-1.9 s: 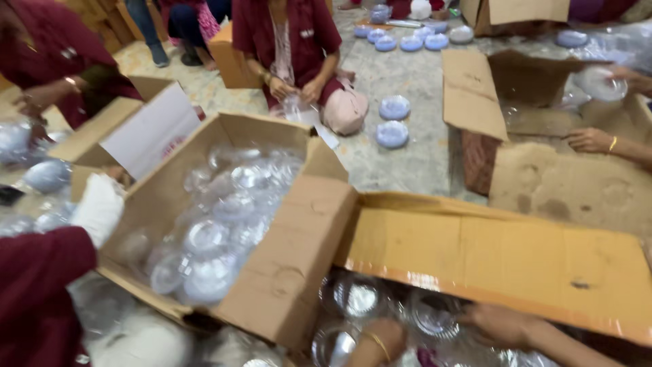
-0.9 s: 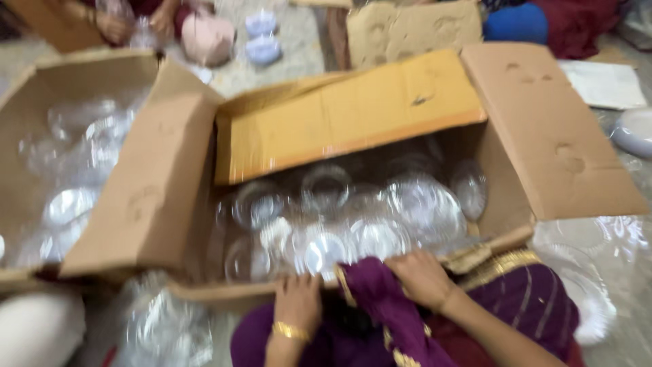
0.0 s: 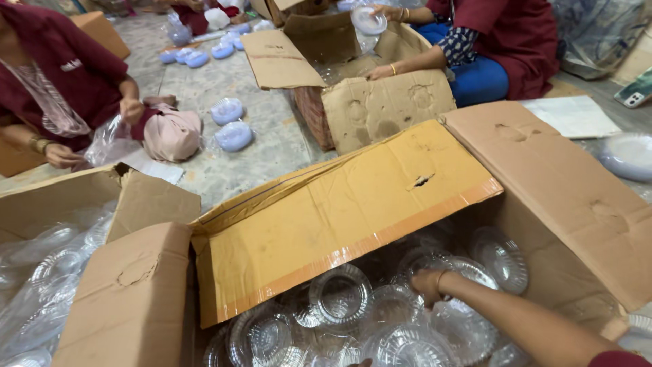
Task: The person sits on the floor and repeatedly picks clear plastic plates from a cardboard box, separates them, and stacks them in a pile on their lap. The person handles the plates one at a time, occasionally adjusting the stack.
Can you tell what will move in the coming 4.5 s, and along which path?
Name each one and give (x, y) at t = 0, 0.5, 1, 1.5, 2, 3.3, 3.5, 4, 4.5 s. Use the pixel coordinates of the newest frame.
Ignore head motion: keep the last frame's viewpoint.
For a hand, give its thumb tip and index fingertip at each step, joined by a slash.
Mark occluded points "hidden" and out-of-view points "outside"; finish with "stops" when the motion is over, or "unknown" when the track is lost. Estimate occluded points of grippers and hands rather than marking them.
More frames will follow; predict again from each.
stack of clear plastic plates: hidden (352, 279) (319, 306) (328, 305) (356, 309) (327, 310) (327, 306) outside outside
left hand: (375, 366)/(363, 345) (329, 283)/(309, 274) (293, 317)/(284, 282) (302, 301)/(295, 284) (310, 309)/(335, 287) (287, 317)/(279, 291) (292, 301)/(270, 284) outside/(279, 346) outside
right hand: (430, 312)/(420, 296) (386, 285)/(380, 278) (441, 296)/(427, 255) (420, 230)/(415, 226) (385, 282)/(379, 266) (407, 268)/(409, 259) (434, 262)/(432, 254) (414, 239)/(410, 249) outside

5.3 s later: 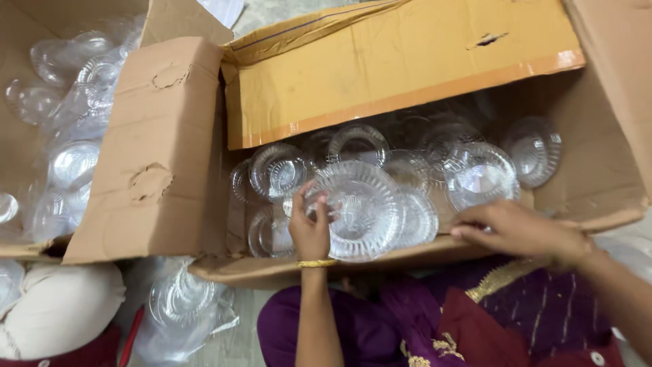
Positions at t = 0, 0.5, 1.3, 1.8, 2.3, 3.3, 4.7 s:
stack of clear plastic plates: (351, 209) (374, 230) (366, 237) (333, 259) (347, 267) (339, 275) (445, 211)
clear plastic plate: hidden hidden hidden (417, 212) (369, 281) hidden hidden
left hand: (322, 197)/(313, 180) (333, 216)/(322, 198) (333, 225)/(321, 197) (300, 259)/(283, 233) (290, 264)/(291, 236) (294, 278)/(284, 249) (366, 186)/(363, 176)
right hand: (450, 234)/(446, 224) (398, 191)/(398, 178) (406, 172)/(403, 162) (409, 231)/(398, 188) (419, 281)/(396, 280) (410, 182)/(396, 179) (465, 199)/(462, 185)

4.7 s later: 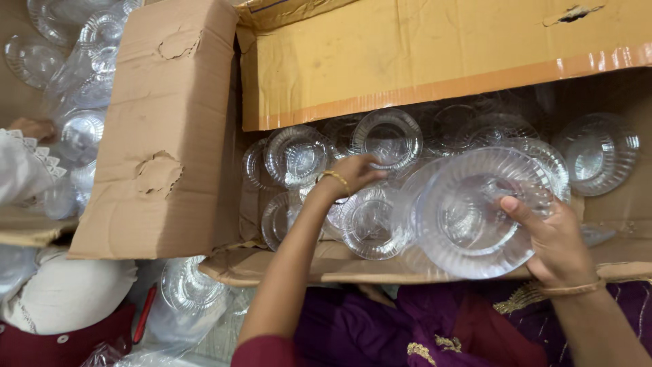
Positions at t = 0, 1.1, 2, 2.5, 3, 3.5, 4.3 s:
stack of clear plastic plates: (481, 212) (477, 212) (465, 273) (457, 278) (463, 280) (524, 332) (476, 341)
large clear plastic plate: hidden hidden hidden hidden hidden (493, 321) outside
left hand: (391, 175)/(388, 163) (336, 162)/(331, 150) (391, 198)/(394, 181) (372, 210)/(370, 175) (369, 189)/(374, 183) (431, 332)/(448, 324) (442, 334)/(431, 291)
right hand: (509, 202)/(504, 184) (509, 204)/(509, 186) (494, 259)/(503, 214) (490, 263)/(484, 235) (500, 265)/(489, 241) (568, 323)/(553, 291) outside

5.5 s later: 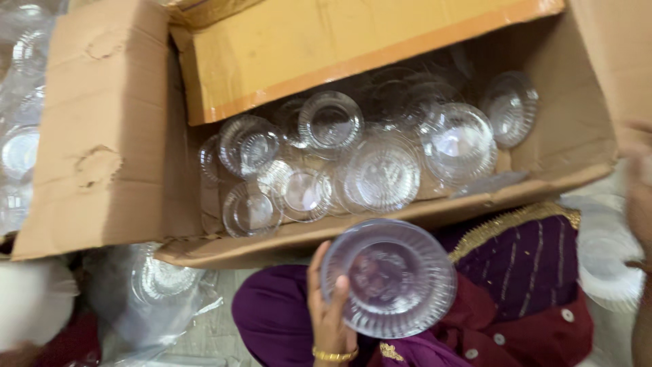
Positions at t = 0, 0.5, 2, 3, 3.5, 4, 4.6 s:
stack of clear plastic plates: (388, 277) (348, 257) (343, 261) (342, 255) (341, 255) (433, 217) (522, 177)
clear plastic plate: hidden (383, 171) (384, 167) (395, 179) (394, 200) hidden hidden
large clear plastic plate: hidden hidden hidden hidden hidden (364, 161) (388, 193)
left hand: (345, 279)/(328, 245) (307, 270)/(292, 236) (300, 266)/(286, 236) (304, 264)/(285, 235) (285, 261)/(284, 234) (377, 219)/(374, 175) (382, 172)/(388, 154)
right hand: (601, 170)/(610, 143) (405, 165)/(395, 156) (362, 148)/(361, 138) (379, 163)/(374, 144) (382, 164)/(377, 153) (472, 209)/(466, 187) (543, 188)/(549, 175)

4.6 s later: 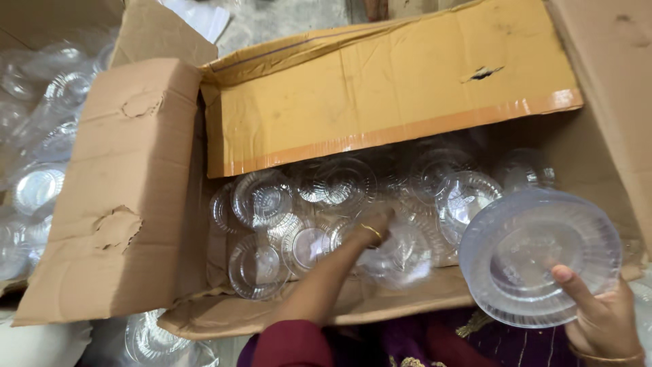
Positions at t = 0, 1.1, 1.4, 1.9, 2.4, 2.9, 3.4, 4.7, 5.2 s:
stack of clear plastic plates: (540, 257) outside (428, 347) (424, 361) (424, 346) (420, 350) outside stops
large clear plastic plate: (397, 250) outside outside outside (388, 363) outside outside outside outside
left hand: (392, 228)/(398, 209) outside/(284, 332) outside/(369, 356) outside (358, 345)/(353, 315) (357, 357)/(358, 329) (351, 361)/(346, 333) (351, 353)/(338, 330) outside/(334, 343)
right hand: (562, 269)/(567, 254) (441, 330)/(446, 303) (437, 320)/(441, 296) (423, 331)/(427, 308) (423, 333)/(439, 319) (426, 335)/(441, 321) (445, 348)/(462, 320) (640, 280)/(631, 245) (461, 356)/(465, 318)

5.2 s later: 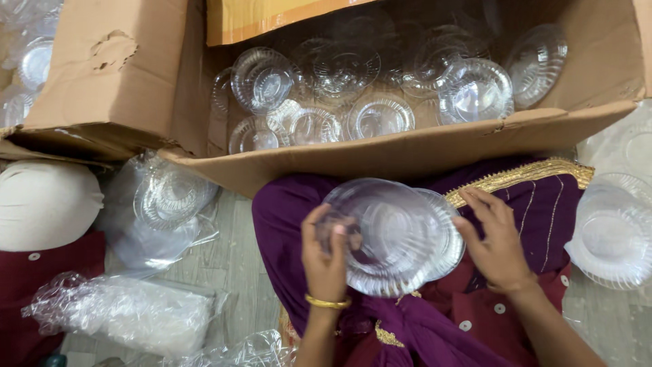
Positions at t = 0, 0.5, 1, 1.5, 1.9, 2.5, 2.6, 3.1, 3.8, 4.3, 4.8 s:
stack of clear plastic plates: (420, 234) (420, 234) (420, 234) (420, 234) (420, 234) (414, 236) (414, 235) (418, 243) (414, 224) (420, 211) (425, 238)
large clear plastic plate: (379, 236) (350, 233) (343, 222) (333, 226) (405, 238) (489, 209) (490, 223) (615, 223) hidden hidden hidden
clear ribbed plastic plate: hidden hidden hidden hidden hidden hidden hidden hidden hidden (455, 50) (420, 187)
left hand: (338, 227)/(326, 207) (314, 230)/(311, 215) (304, 232)/(298, 213) (301, 235)/(284, 217) (360, 236)/(348, 216) (385, 246)/(366, 216) (381, 237)/(365, 210) (385, 244)/(377, 211) (370, 227)/(376, 217) (384, 219)/(391, 213) (325, 215)/(366, 197)
right hand: (449, 227)/(458, 195) (523, 212)/(518, 202) (498, 221)/(495, 210) (426, 254)/(414, 238) (450, 247)/(449, 219) (529, 216)/(534, 195) (513, 223)/(515, 199) (500, 196)/(498, 166) outside (469, 69)/(471, 63) (473, 183)/(432, 174)

